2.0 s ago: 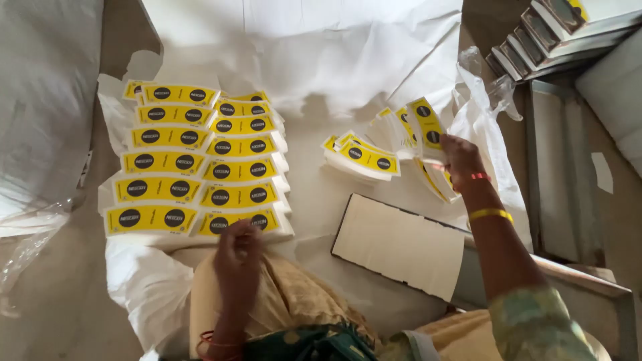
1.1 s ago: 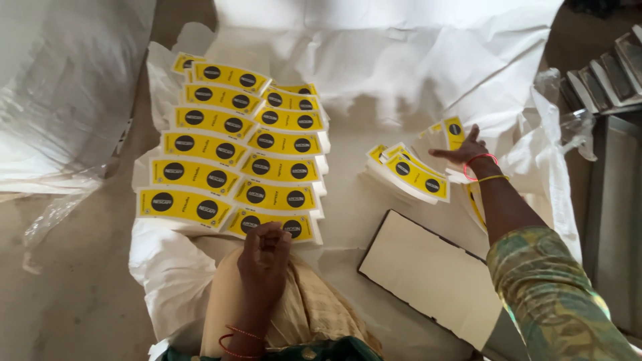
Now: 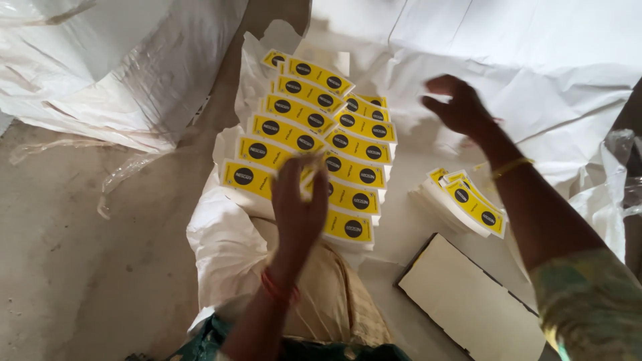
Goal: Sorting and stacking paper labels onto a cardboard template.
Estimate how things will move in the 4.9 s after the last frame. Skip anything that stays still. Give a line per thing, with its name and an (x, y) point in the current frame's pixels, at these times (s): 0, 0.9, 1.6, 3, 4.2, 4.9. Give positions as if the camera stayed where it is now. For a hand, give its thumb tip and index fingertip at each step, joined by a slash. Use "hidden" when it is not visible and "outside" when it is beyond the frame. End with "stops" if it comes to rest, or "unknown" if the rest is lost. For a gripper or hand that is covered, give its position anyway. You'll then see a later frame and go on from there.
stack of yellow Nescafe labels: (319, 76) (321, 63) (323, 66) (398, 39) (551, 241) (526, 209)
left hand: (322, 173)/(317, 161) (332, 132)/(312, 98) (334, 133)/(314, 99) (337, 143)/(317, 108) (313, 138)/(297, 105) (312, 139)/(293, 106)
right hand: (424, 101)/(429, 86) (329, 81)/(339, 60) (328, 82)/(330, 59) (400, 35)/(406, 34) (589, 250)/(580, 238) (542, 161)/(535, 154)

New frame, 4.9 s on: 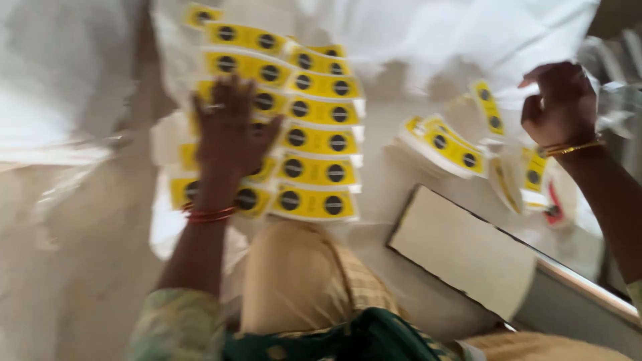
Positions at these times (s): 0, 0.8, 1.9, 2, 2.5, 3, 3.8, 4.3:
bunch of yellow Nescafe labels: (246, 53) (250, 52) (257, 48) (264, 38) (259, 19) (262, 37) (247, 6) (268, 114)
left hand: (280, 120)/(247, 81) (245, 105)/(227, 58) (254, 107)/(234, 77) (254, 108)/(236, 88) (254, 37)/(194, 35) (248, 34)/(230, 22) outside (232, 93)/(232, 72)
right hand: (527, 102)/(521, 95) (256, 49)/(270, 42) (258, 44)/(265, 28) (269, 34)/(275, 23) (267, 17)/(267, 8) (254, 28)/(250, 16) (286, 174)/(291, 131) (380, 160)/(386, 127)

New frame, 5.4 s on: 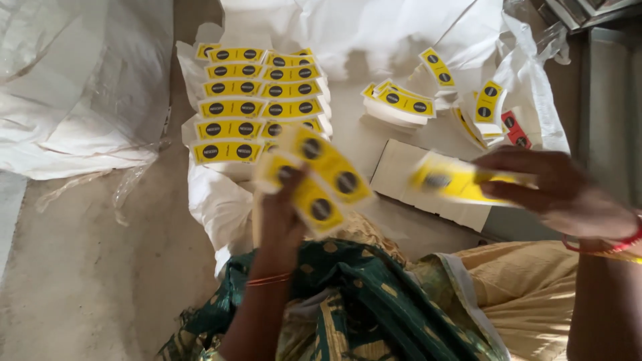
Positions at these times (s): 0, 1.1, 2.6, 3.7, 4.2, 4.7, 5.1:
bunch of yellow Nescafe labels: (317, 180) (349, 190) (387, 224) (378, 236) stops
bunch of yellow Nescafe label stacks: (229, 128) (229, 128) (229, 128) (229, 128) (203, 151) stops
left hand: (301, 171)/(298, 159) (352, 186)/(347, 178) (290, 198)/(285, 193) (204, 179)/(199, 173) (200, 177)/(198, 173) (209, 176)/(205, 175) (210, 177)/(206, 173)
right hand: (489, 182)/(473, 167) (364, 197)/(379, 181) (380, 221)/(381, 218) (209, 126)/(217, 120) (249, 122)/(252, 119) (205, 111)/(230, 116) (211, 128)/(233, 119)

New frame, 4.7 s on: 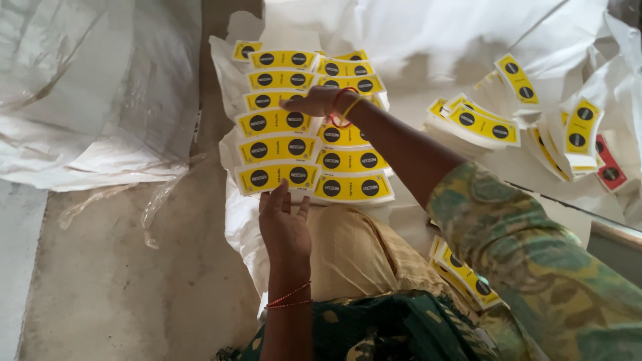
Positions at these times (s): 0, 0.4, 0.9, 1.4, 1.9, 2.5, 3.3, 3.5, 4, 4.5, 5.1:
bunch of yellow Nescafe label stacks: (278, 148) (280, 150) (280, 152) (281, 149) (279, 148) (261, 164) (338, 234) (353, 257) (425, 285) (446, 286) (460, 311)
left hand: (283, 185)/(275, 180) (284, 186)/(277, 178) (285, 187)/(277, 181) (286, 187)/(278, 180) (286, 186)/(277, 176) (267, 191)/(269, 180) (340, 237)/(321, 220) (353, 255)/(343, 242) (398, 279)/(390, 251) (426, 275)/(415, 263) (435, 290)/(426, 260)
right hand: (280, 103)/(300, 109) (282, 122)/(304, 113) (282, 121)/(307, 118) (286, 122)/(300, 111) (284, 122)/(299, 108) (273, 159)/(272, 127) (355, 223)/(363, 180) (371, 243)/(385, 207) (457, 239)/(432, 230) (455, 261)/(468, 236) (477, 263)/(480, 251)

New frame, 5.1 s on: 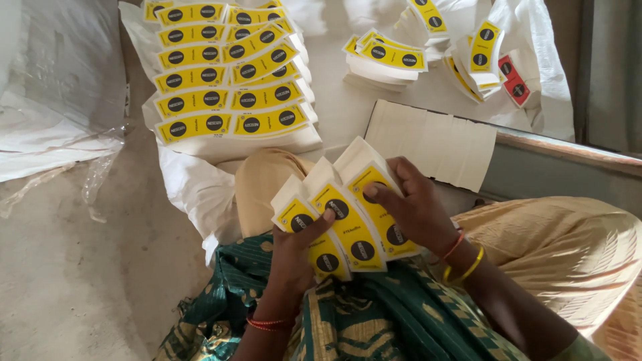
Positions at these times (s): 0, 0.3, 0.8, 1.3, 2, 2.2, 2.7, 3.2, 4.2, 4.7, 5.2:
bunch of yellow Nescafe label stacks: (349, 226) (352, 230) (307, 204) (345, 205) (370, 204) (281, 196) (409, 177) (409, 220) stops
joined sheet of yellow Nescafe labels: (229, 98) (229, 98) (229, 98) (229, 98) (229, 98) (229, 98) (229, 98) (229, 98) (236, 106) (241, 113) (242, 145)
left hand: (330, 214)/(326, 193) (333, 209)/(336, 193) (290, 185)/(286, 177) (316, 184)/(329, 181) (326, 179)/(340, 187) (247, 170)/(272, 177) (342, 156)/(346, 154) (285, 161)/(269, 152) (231, 101)/(205, 91) (233, 106)/(217, 91) (232, 176)/(207, 186)
right hand: (370, 188)/(377, 180) (377, 206)/(384, 181) (393, 180)/(399, 166) (336, 187)/(336, 159) (389, 168)/(382, 162) (491, 112)/(474, 102) (397, 158)/(398, 156) (350, 138)/(355, 117) (268, 95)/(259, 60) (275, 74)/(272, 54) (298, 134)/(300, 116)

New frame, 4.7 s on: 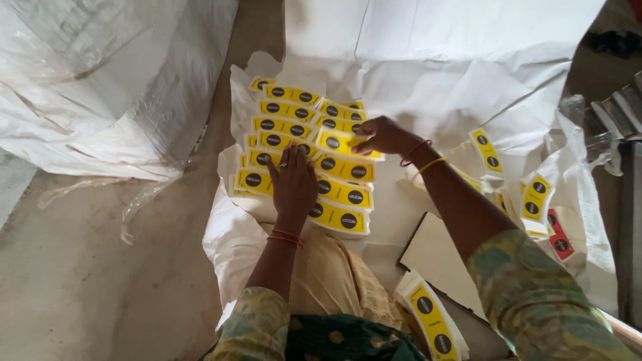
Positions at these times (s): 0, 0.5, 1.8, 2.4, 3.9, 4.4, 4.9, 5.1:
joined sheet of yellow Nescafe labels: (321, 175) (315, 206) (331, 240) (301, 249) (305, 250) (311, 243) stops
left hand: (311, 164)/(301, 147) (290, 228)/(260, 228) (293, 237)/(293, 232) (302, 277)/(303, 266) (317, 276)/(316, 275) (325, 277)/(330, 282) (318, 275)/(327, 281) (325, 282)/(333, 290)
right hand: (356, 149)/(356, 131) (360, 207)/(363, 190) (398, 207)/(398, 199) (338, 277)/(327, 260) (350, 266)/(352, 268) (349, 262)/(349, 264) (344, 259)/(341, 261) (340, 269)/(336, 263)

